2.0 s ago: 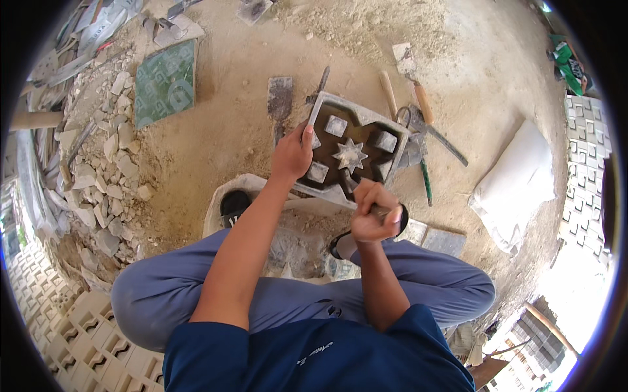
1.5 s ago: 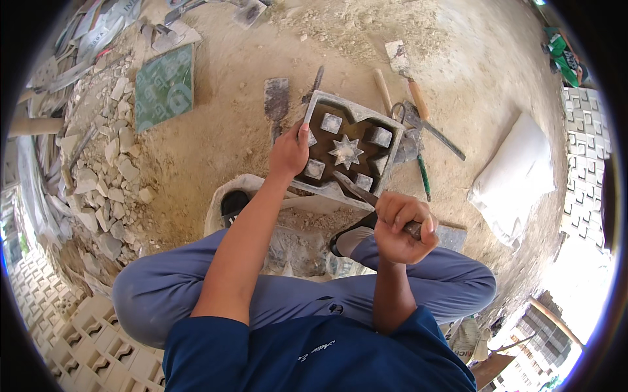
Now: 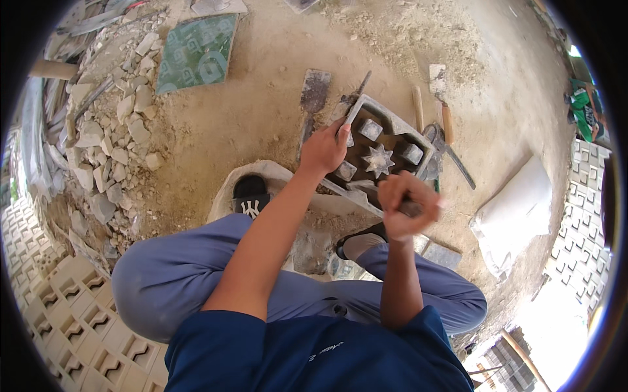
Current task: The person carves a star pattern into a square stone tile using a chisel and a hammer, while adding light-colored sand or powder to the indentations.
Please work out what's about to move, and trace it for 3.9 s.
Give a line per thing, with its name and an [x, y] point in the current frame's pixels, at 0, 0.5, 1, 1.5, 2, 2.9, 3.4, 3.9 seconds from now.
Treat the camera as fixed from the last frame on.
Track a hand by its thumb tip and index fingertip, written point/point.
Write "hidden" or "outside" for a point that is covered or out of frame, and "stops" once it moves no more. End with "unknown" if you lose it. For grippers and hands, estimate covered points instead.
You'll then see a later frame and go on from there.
metal chisel: [387, 197] [386, 200] [388, 207] [399, 206] [407, 203] [412, 187] [408, 183] [405, 189]
right hand: [442, 194]/[395, 207] [431, 196]/[393, 210] [425, 203]/[397, 218] [445, 209]/[410, 221] [452, 202]/[422, 217] [458, 181]/[431, 200] [441, 170]/[421, 197] [439, 179]/[417, 205]

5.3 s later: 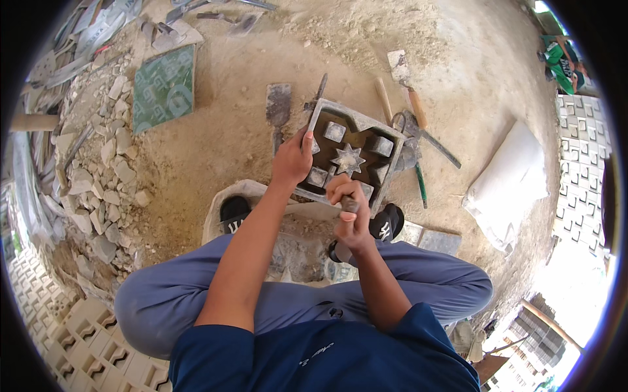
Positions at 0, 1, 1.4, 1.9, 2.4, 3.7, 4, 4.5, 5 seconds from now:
metal chisel: [339, 191] [344, 194] [346, 198] [350, 200] [351, 201] [343, 193] [338, 199] stops
left hand: [309, 133]/[309, 128] [310, 132]/[310, 127] [307, 134]/[310, 131] [302, 133]/[308, 138] [300, 132]/[305, 136] [299, 134]/[300, 147] [295, 135]/[296, 148] stops
right hand: [354, 212]/[344, 202] [378, 192]/[359, 210] [373, 204]/[360, 221] [367, 206]/[359, 220] [380, 212]/[361, 223] [333, 199]/[338, 223] [318, 201]/[325, 218] [306, 211]/[320, 224] [300, 216]/[313, 227]

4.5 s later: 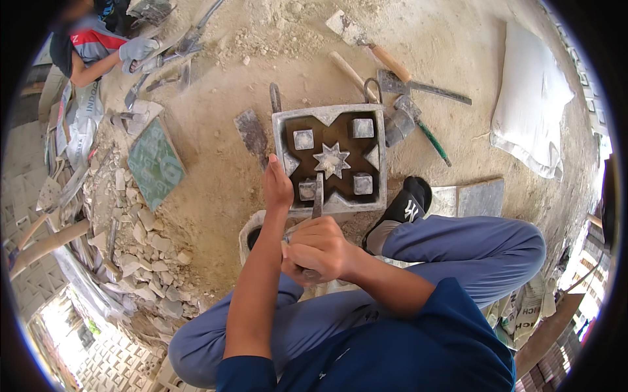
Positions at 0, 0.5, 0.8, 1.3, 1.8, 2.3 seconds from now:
right hand: [290, 243]/[305, 253] [288, 248]/[301, 257] [282, 264]/[302, 270] [304, 248]/[316, 250] [306, 256]/[319, 260] [308, 258]/[318, 253]

